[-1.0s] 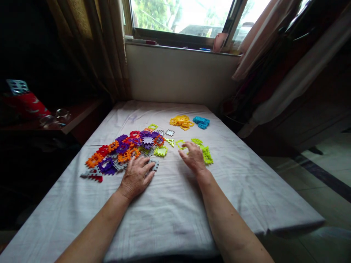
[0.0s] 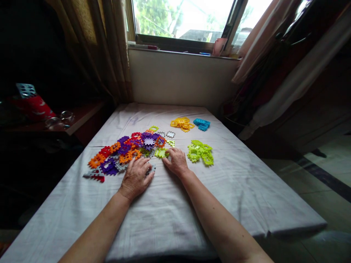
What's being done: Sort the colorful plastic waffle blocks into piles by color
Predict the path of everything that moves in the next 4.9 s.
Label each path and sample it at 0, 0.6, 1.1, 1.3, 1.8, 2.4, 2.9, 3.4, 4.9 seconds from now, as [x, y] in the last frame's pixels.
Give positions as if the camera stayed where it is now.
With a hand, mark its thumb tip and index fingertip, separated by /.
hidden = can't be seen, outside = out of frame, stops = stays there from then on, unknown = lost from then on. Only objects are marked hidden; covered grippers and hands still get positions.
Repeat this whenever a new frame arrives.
lime green square block: [161, 153] [194, 151] hidden hidden hidden hidden hidden hidden hidden
lime green solid square block: hidden [161, 153] [160, 154] [178, 146] [199, 149] [199, 149] [199, 149] hidden hidden
lime green square block: hidden hidden hidden hidden hidden [146, 149] [147, 149] [194, 147] hidden
lime green triangle block: [171, 143] [171, 143] [171, 143] [171, 143] [171, 143] [171, 143] [171, 143] [171, 143] [211, 141]
left hand: [152, 172]/[151, 170] [152, 172]/[151, 171] [151, 172]/[150, 169] [151, 172]/[151, 167] [148, 171]/[146, 162] [139, 165]/[138, 166] [137, 165]/[136, 169] [137, 165]/[135, 169] [137, 164]/[136, 165]
right hand: [164, 158]/[164, 154] [192, 151]/[194, 147] [161, 159]/[162, 156] [179, 153]/[181, 148] [171, 154]/[171, 148] [150, 140]/[148, 137] [147, 158]/[146, 157] [191, 150]/[192, 147] [208, 141]/[210, 140]

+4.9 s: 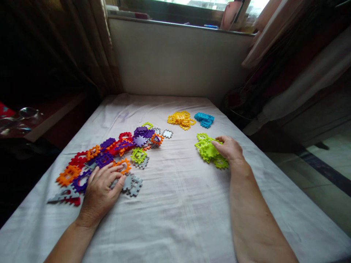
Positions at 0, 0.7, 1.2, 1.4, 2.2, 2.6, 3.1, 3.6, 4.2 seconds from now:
lime green window block: [139, 155] [137, 156] [200, 137] [211, 146] hidden hidden hidden hidden hidden
small lime green block: hidden hidden [137, 153] [137, 153] [136, 151] [157, 153] [213, 146] hidden hidden
orange open frame block: [157, 140] [157, 140] [157, 140] [157, 140] [157, 140] [157, 140] [157, 140] [153, 144] [147, 158]
right hand: [214, 142]/[215, 141] [134, 165]/[140, 157] [193, 142]/[198, 139] [207, 142]/[211, 142] [136, 156]/[140, 150] [162, 157]/[160, 151] [209, 147]/[210, 144] [151, 149]/[151, 140] [151, 126]/[154, 125]

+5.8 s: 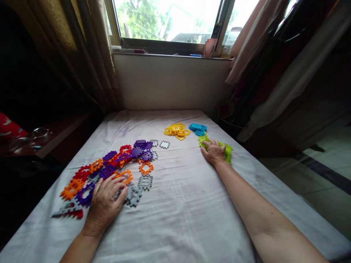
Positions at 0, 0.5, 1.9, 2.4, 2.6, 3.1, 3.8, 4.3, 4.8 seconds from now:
gray window block: [145, 183] [145, 183] [145, 183] [148, 186] [165, 174] [185, 164] [184, 164] [184, 164] hidden
gray square lattice block: hidden hidden [131, 191] [131, 191] [131, 191] [131, 191] [136, 186] [192, 160] [183, 167]
left hand: [125, 189]/[125, 189] [125, 189]/[124, 188] [117, 167]/[110, 162] [90, 174]/[87, 168] [96, 174]/[94, 166] [95, 175]/[94, 168] [100, 175]/[100, 167] stops
right hand: [203, 147]/[202, 143] [208, 147]/[212, 142] [144, 193]/[145, 176] [151, 192]/[151, 180] [168, 179]/[168, 170] [184, 166]/[187, 160] [135, 193]/[138, 181] [191, 163]/[196, 160] [178, 166]/[178, 163]

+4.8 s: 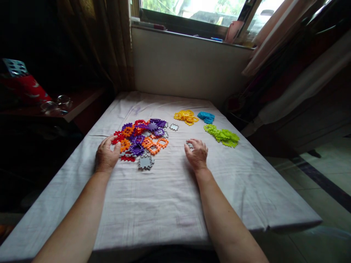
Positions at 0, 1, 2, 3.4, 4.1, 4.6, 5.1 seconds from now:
gray square lattice block: [191, 145] hidden [199, 144] hidden hidden hidden hidden
gray solid square block: [145, 162] [184, 142] [190, 142] stops
gray square waffle block: hidden [147, 162] [146, 162] [192, 143] [200, 142] hidden hidden
gray triangle block: hidden hidden hidden hidden [147, 155] [198, 139] [199, 141]
left hand: [118, 143]/[117, 137] [133, 149]/[133, 147] [130, 151]/[128, 148] [134, 151]/[132, 151] [147, 148]/[146, 150] [143, 156]/[144, 149] [140, 157]/[139, 154]
right hand: [186, 145]/[186, 142] [184, 146]/[187, 140] [148, 170]/[151, 162] [190, 143]/[188, 140] [151, 159]/[152, 161] [203, 141]/[201, 144] [153, 156]/[153, 148]

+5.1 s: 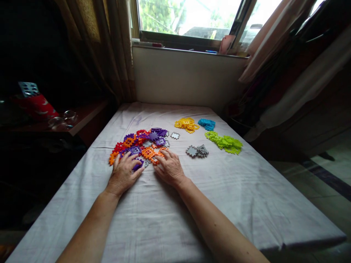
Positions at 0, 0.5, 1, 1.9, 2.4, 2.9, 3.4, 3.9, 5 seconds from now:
small gray waffle block: [147, 162] [147, 162] [150, 167] [201, 146] [200, 149] hidden hidden hidden hidden
gray solid square block: hidden hidden hidden [134, 151] [134, 151] [134, 151] [135, 152] [159, 159] [197, 147]
orange arch frame block: [156, 159] [167, 160] [168, 160] stops
orange window block: [148, 152] [148, 152] [148, 156] [162, 168] stops
purple solid square block: hidden hidden [139, 165] [142, 173] [144, 179] stops
purple window block: hidden hidden hidden [146, 159] [150, 165] stops
left hand: [142, 168]/[141, 165] [146, 168]/[148, 165] [142, 166]/[143, 156] [150, 169]/[152, 168] [147, 166]/[149, 163] [125, 161]/[123, 165] [133, 156]/[133, 157] [157, 156]/[156, 158] [147, 145]/[145, 147]
right hand: [155, 166]/[155, 158] [162, 164]/[162, 158] [151, 172]/[152, 166] [206, 145]/[202, 146] [200, 147]/[198, 146] [193, 149]/[190, 148] [190, 150]/[187, 149] [164, 161]/[161, 157] [204, 146]/[202, 144]

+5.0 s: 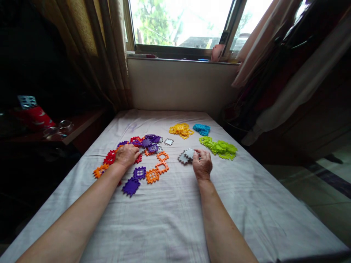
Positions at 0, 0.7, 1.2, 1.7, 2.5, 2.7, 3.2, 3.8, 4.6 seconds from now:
gray solid square block: [141, 150] [161, 163] [203, 157] [200, 160] stops
pale gray solid square block: [168, 142] [168, 142] [168, 142] [168, 142] [168, 142] [168, 142] [168, 142] [184, 142] [186, 146]
left hand: [140, 153]/[138, 155] [155, 160]/[157, 162] [160, 161]/[161, 153] [143, 160]/[143, 154] [111, 157]/[112, 155] stops
right hand: [196, 152]/[194, 150] [167, 161]/[165, 163] [210, 156]/[208, 158] [209, 155]/[206, 154] [146, 152]/[151, 148] [159, 151]/[164, 146] [180, 148]/[182, 143] [185, 146]/[185, 141] [158, 149]/[158, 146]

